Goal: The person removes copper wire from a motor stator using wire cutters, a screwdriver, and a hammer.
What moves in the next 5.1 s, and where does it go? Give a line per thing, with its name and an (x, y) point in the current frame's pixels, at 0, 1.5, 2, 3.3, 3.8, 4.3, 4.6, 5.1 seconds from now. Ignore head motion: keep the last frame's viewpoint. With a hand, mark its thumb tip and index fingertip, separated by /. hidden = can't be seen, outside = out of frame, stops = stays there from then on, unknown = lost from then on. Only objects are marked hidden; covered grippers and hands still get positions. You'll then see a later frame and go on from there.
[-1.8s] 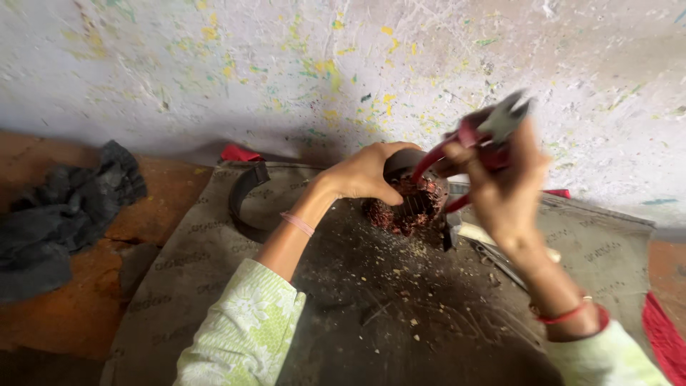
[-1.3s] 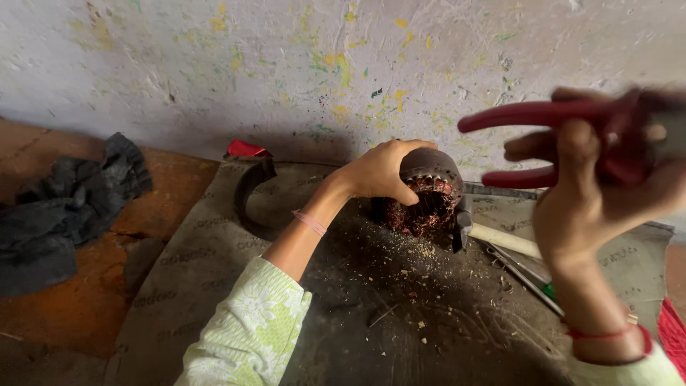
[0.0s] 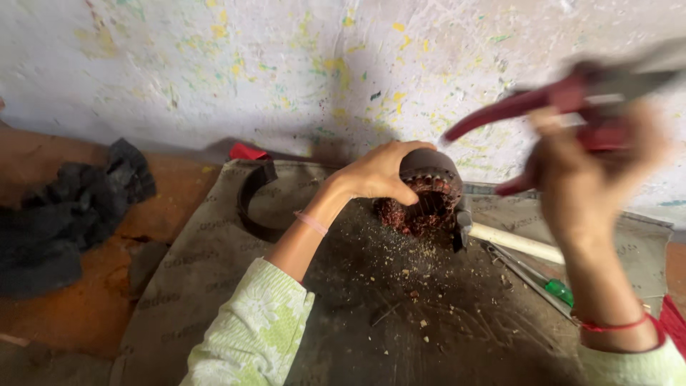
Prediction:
red-handled cutting pliers: (573, 116) (573, 143) (512, 129) (438, 265) stops
green-handled screwdriver: (552, 286) (552, 286) (552, 286) (552, 286) (559, 271) (526, 190) (502, 143) (530, 121)
right hand: (537, 111)/(544, 97) (523, 132)/(547, 97) (492, 118)/(499, 98) (505, 228)/(501, 225) (549, 256)/(542, 249) (535, 170)/(513, 184) (525, 117)/(514, 129) (502, 124)/(511, 120)

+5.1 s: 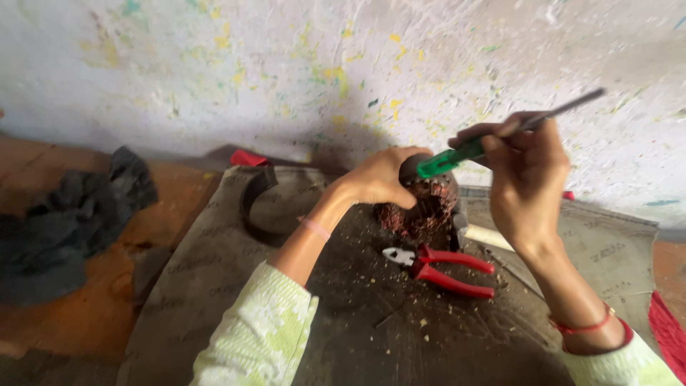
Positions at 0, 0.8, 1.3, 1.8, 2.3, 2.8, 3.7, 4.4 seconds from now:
green-handled screwdriver: (506, 135) (572, 129) (504, 157) (476, 273) (476, 238) (502, 234) (494, 235) (492, 234)
right hand: (491, 132)/(498, 128) (540, 122)/(541, 126) (519, 130)/(508, 137) (460, 266)/(454, 268) (462, 230)/(454, 230) (487, 228)/(486, 216) (483, 229)/(481, 217) (488, 229)/(477, 214)

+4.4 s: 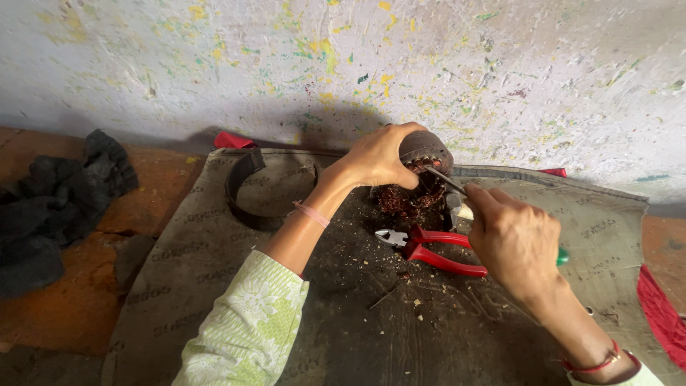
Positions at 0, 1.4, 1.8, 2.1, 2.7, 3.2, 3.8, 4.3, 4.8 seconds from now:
green-handled screwdriver: (489, 208) (495, 205) (509, 212) (472, 208) (514, 204) (513, 198) (484, 199) (492, 198) (503, 245)
motor stator with copper windings: (418, 174) (420, 183) (424, 191) (423, 188) (424, 185) (419, 180) stops
left hand: (410, 184)/(423, 133) (394, 199)/(443, 158) (395, 208)/(448, 167) (399, 201)/(449, 161) (404, 199)/(446, 158) (406, 190)/(439, 145) (408, 189)/(432, 144) (417, 167)/(429, 135) (392, 195)/(433, 136)
right hand: (481, 206)/(470, 191) (479, 208)/(475, 197) (484, 213)/(478, 207) (465, 208)/(458, 205) (501, 205)/(490, 195) (495, 199)/(485, 189) (468, 194)/(467, 186) (475, 195)/(474, 189) (470, 246)/(471, 235)

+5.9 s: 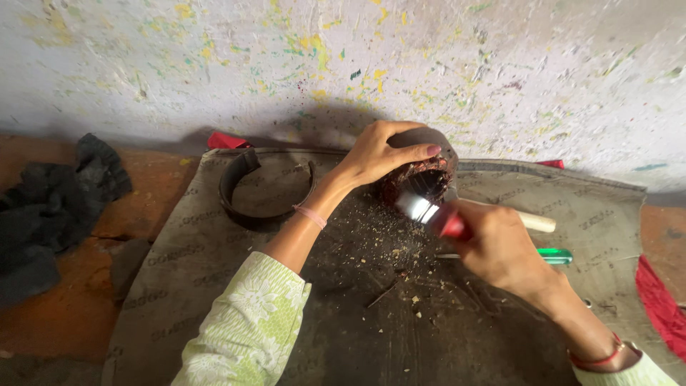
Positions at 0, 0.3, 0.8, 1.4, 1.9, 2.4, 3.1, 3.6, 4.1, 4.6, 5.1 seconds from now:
right hand: (449, 233)/(443, 227) (458, 231)/(454, 234) (452, 233)/(456, 231) (442, 234)/(441, 234) (442, 229)/(433, 235) (439, 229)/(431, 234) (433, 222)/(426, 225) (421, 245)/(427, 239) (426, 257)/(434, 251) (426, 241)/(427, 232) (419, 246)/(428, 243)

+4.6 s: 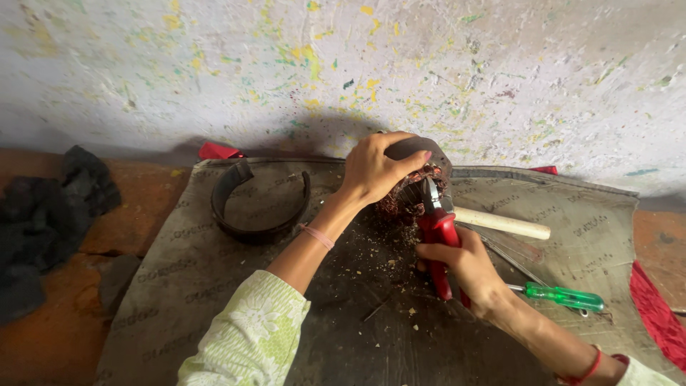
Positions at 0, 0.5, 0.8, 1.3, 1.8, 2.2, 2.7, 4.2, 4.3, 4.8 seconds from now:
red-handled cutting pliers: (441, 234) (440, 236) (440, 235) (438, 234) (438, 235) (433, 233) (468, 210) (448, 229) stops
right hand: (421, 250)/(422, 241) (414, 255)/(423, 252) (418, 250)/(423, 248) (421, 245)/(421, 229) (406, 253)/(417, 245) (412, 246)/(422, 249) (463, 208)/(475, 200) (433, 226)/(436, 226) (433, 226)/(435, 224) (429, 228)/(424, 233)

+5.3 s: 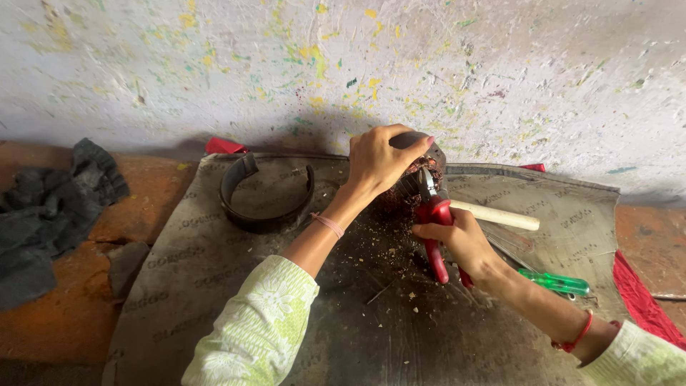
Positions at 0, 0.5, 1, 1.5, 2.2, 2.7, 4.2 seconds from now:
red-handled cutting pliers: (437, 221) (434, 226) (432, 221) (469, 206) (452, 218) (443, 218) (434, 222)
right hand: (419, 226)/(424, 233) (408, 247)/(417, 229) (411, 249)/(416, 245) (468, 209)/(481, 197) (439, 223)/(449, 244) (430, 216)/(427, 231) (421, 230)/(415, 224)

